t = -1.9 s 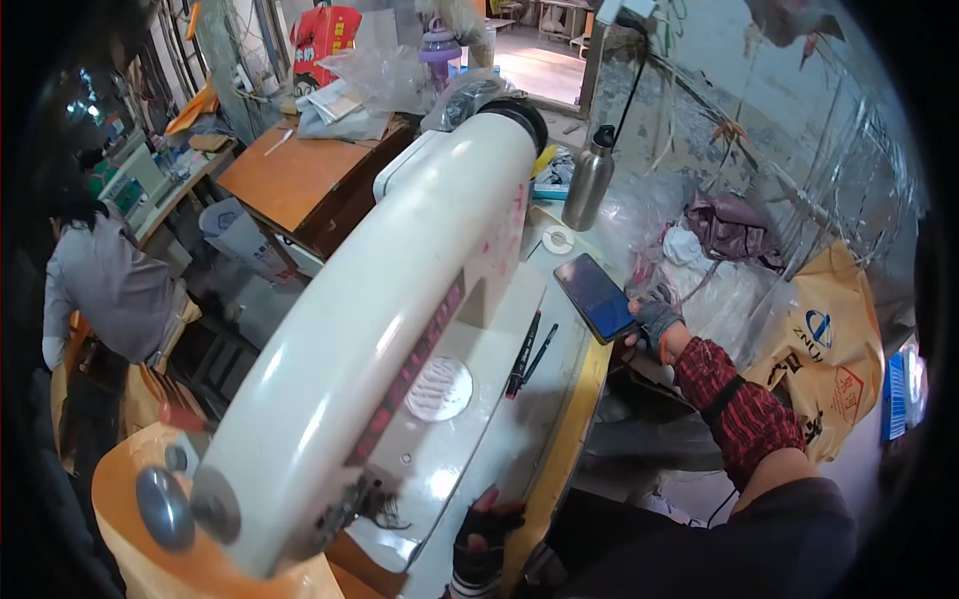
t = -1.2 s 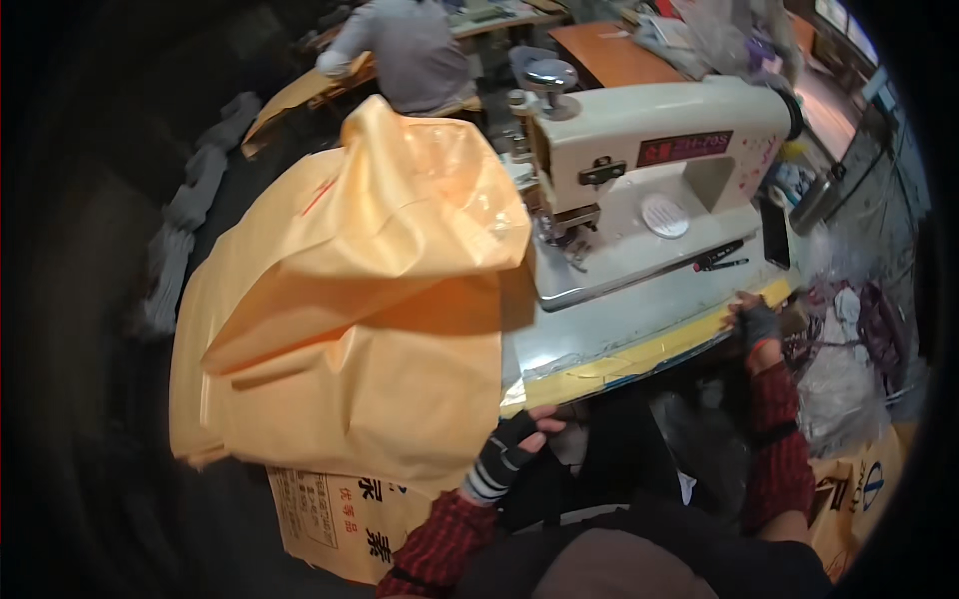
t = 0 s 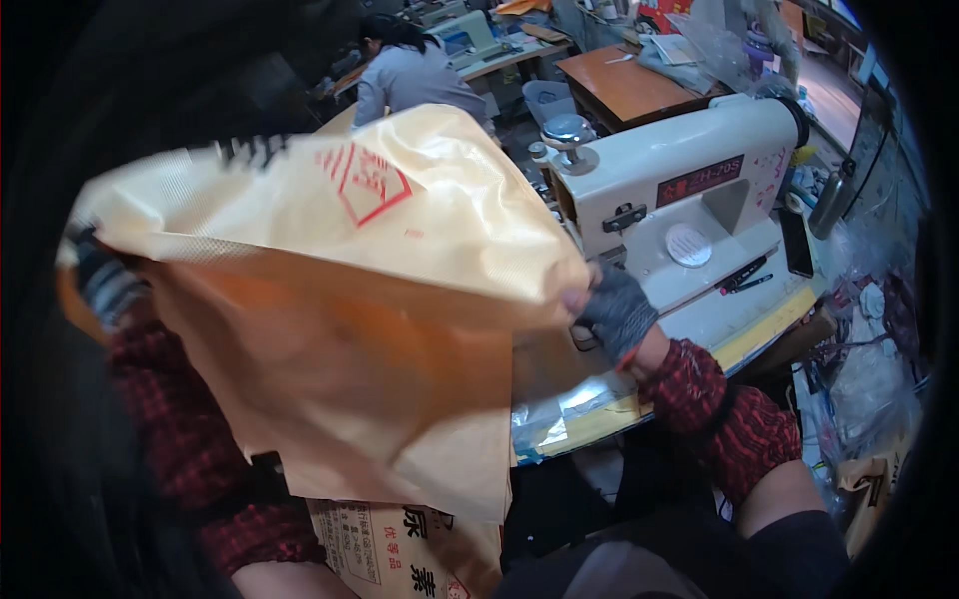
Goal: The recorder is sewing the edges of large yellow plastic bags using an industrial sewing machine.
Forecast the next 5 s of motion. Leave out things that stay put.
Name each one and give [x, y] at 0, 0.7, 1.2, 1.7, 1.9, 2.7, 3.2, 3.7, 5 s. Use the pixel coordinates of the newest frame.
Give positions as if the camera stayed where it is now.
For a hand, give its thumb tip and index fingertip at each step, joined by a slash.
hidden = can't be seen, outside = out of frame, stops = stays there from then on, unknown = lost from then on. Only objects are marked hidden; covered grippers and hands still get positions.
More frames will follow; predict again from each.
yellow woven bag with printed text: [337, 270] [343, 448] [382, 453] [403, 442] [393, 447] [363, 575] [401, 557] [397, 555] [369, 564]
left hand: [105, 229]/[108, 224] [298, 539]/[309, 540] [318, 542]/[323, 549] [457, 559]/[459, 552] [450, 569]/[452, 573] outside outside outside [430, 536]/[429, 539]
right hand: [561, 297]/[565, 295] [489, 524]/[482, 510] [527, 294]/[513, 287] [611, 313]/[593, 311] [600, 315]/[586, 313] [484, 511]/[479, 506] [523, 466]/[524, 464] [518, 451]/[518, 446] [519, 470]/[512, 458]

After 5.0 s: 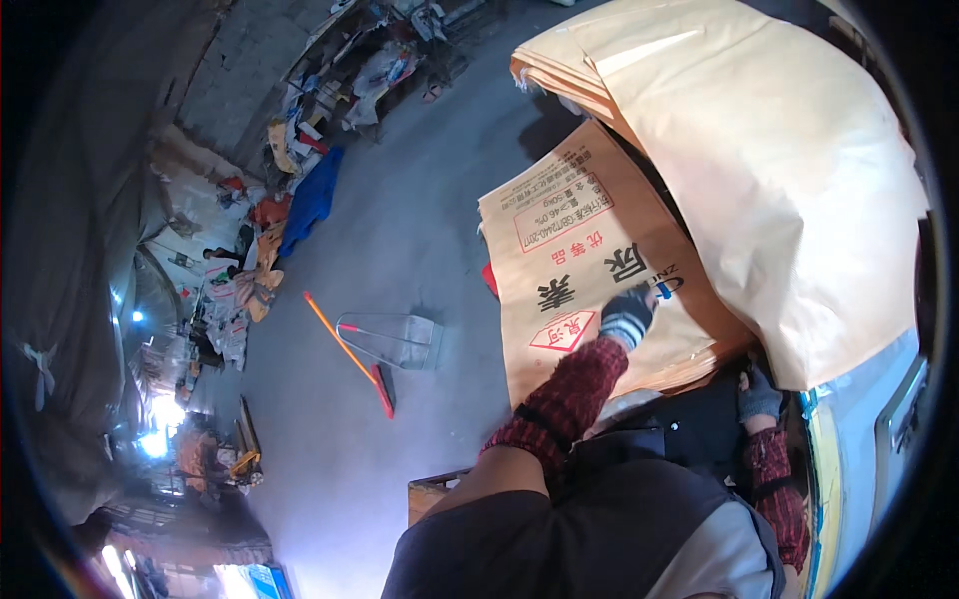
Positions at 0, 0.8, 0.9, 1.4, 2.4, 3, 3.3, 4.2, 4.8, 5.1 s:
yellow woven bag with clear liner: [764, 180] [791, 186] [794, 189] [814, 197] [808, 213] [823, 257] [831, 261] [808, 244] [818, 258] [807, 263]
left hand: [652, 298]/[645, 296] [832, 348]/[835, 322] [828, 331]/[826, 311] [830, 335]/[821, 332] [808, 113]/[798, 88] unknown
right hand: [746, 374]/[753, 360] [748, 415]/[744, 418] [748, 411]/[743, 407] [811, 388]/[800, 365] [899, 357]/[901, 357] [880, 444]/[891, 432] [836, 423]/[836, 398] [860, 438]/[878, 433] [854, 452]/[878, 441] [838, 458]/[847, 456]

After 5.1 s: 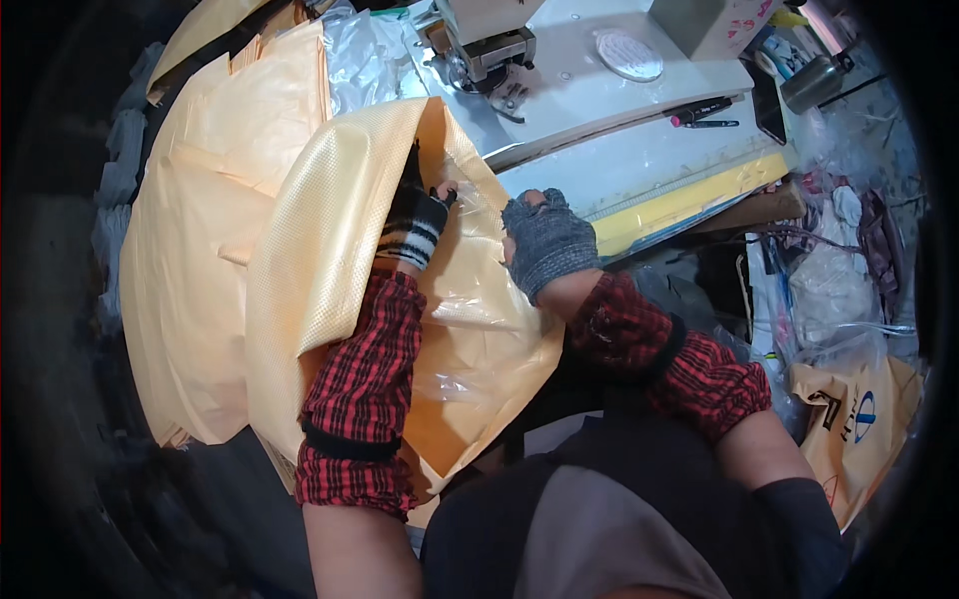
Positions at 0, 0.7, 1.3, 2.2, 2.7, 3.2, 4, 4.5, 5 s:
yellow woven bag with clear liner: [307, 277] [323, 281] [287, 269] [261, 315] [260, 319] [258, 325] [256, 332] [257, 325] [237, 283]
left hand: [458, 184]/[409, 137] [460, 181]/[454, 176] [444, 202]/[425, 176] [381, 236]/[352, 201] [377, 239]/[346, 205] [382, 233]/[349, 201] [386, 209]/[351, 179] [384, 210]/[347, 180] [329, 128]/[279, 103]
right hand: [512, 246]/[516, 223] [500, 198]/[509, 169] [463, 172]/[485, 169] [409, 226]/[412, 210] [426, 265]/[414, 251] [435, 298]/[418, 275] [451, 331]/[427, 291] [450, 346]/[449, 313] [406, 194]/[408, 182]

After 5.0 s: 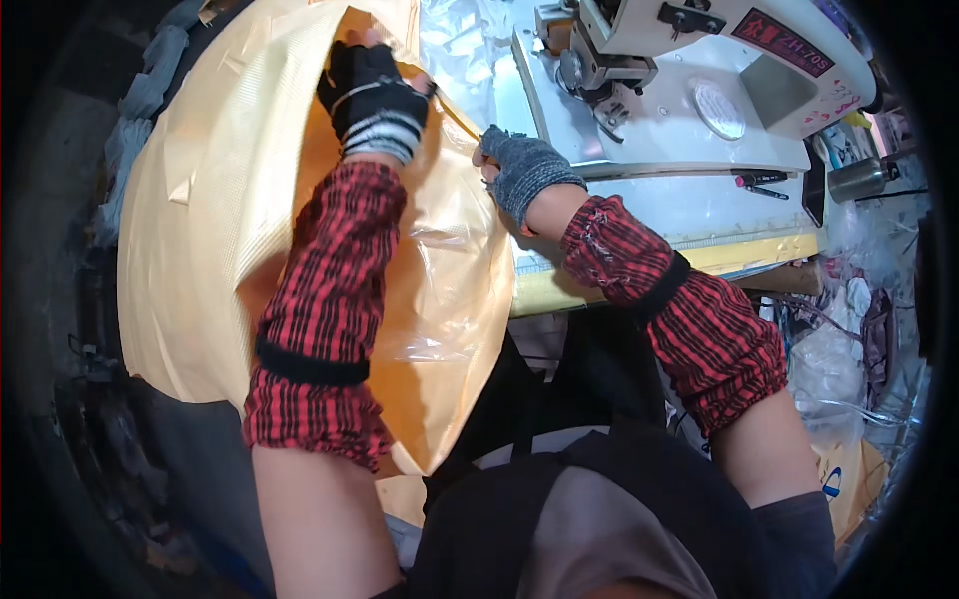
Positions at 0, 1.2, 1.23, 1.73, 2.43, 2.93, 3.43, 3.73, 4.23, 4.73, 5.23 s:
yellow woven bag with clear liner: [277, 210] [293, 231] [290, 229] [299, 212] [311, 210] [309, 211] [319, 232] [320, 236] [320, 236] [320, 235] [311, 237]
left hand: [429, 76]/[385, 32] [454, 187]/[456, 184] [452, 192]/[454, 189] [506, 201]/[494, 200] [535, 269]/[523, 258] [505, 228]/[504, 207] [528, 248]/[530, 216] [530, 247]/[529, 214] [536, 260]/[536, 209] unknown
right hand: [491, 168]/[494, 157] [489, 171]/[496, 144] [480, 159]/[496, 133] [486, 139]/[489, 124] [468, 87]/[472, 75] [553, 272]/[535, 245] [568, 292]/[543, 270] [558, 285]/[557, 267] [577, 290]/[579, 275] [574, 302]/[573, 288] [580, 324]/[583, 310]

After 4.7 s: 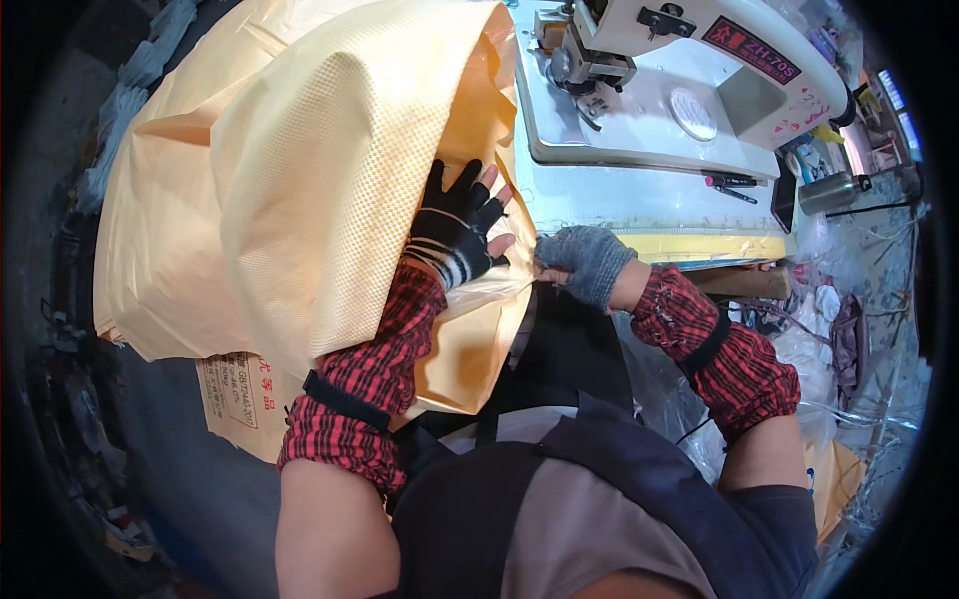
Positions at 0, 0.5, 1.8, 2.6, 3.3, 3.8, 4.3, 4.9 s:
yellow woven bag with clear liner: [307, 195] [299, 195] [321, 191] [293, 171] [291, 182] [342, 170] [350, 174] [355, 173]
right hand: [543, 275]/[542, 263] [548, 294]/[551, 283] [545, 260]/[563, 216] [563, 106]/[573, 55] [570, 187]/[567, 179] [574, 125]/[574, 114] [583, 119]/[575, 125] [582, 132]/[574, 131]

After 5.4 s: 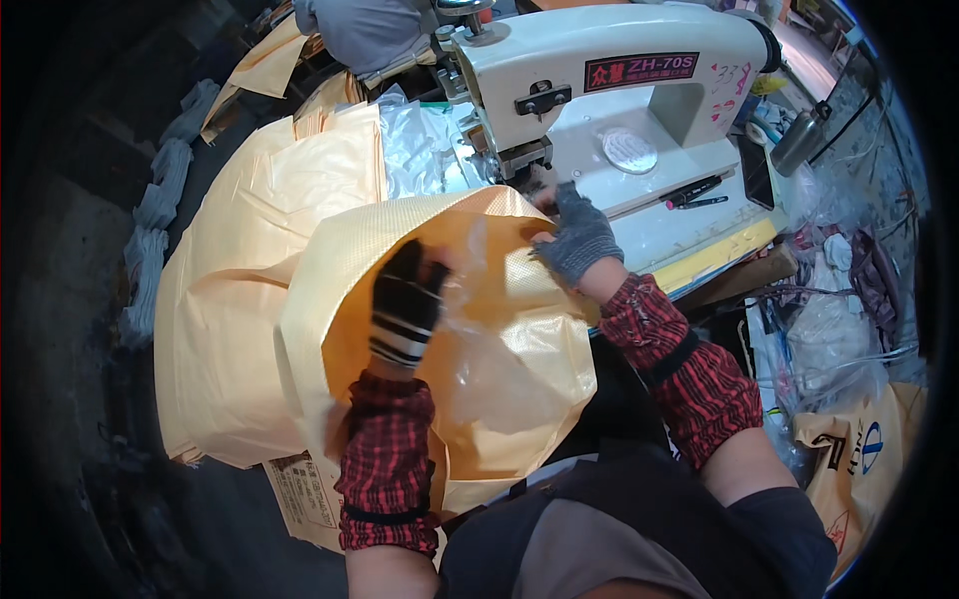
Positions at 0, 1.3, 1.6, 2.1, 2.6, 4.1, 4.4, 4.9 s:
yellow woven bag with clear liner: [352, 329] [361, 347] [363, 346] [362, 345] [358, 343] [371, 337] [375, 340] [397, 346]
left hand: [442, 266]/[425, 253] [463, 305]/[469, 311] [465, 291]/[474, 297] [494, 299]/[485, 284] [486, 306]/[490, 289] [541, 352]/[549, 343] [559, 357]/[564, 342] [561, 395]/[566, 380]
right hand: [534, 227]/[541, 205] [494, 260]/[504, 262] [495, 257]/[506, 269] [507, 276]/[524, 269] [515, 300]/[530, 287] [533, 238]/[523, 249] [553, 258]/[561, 239] [551, 248]/[553, 251]

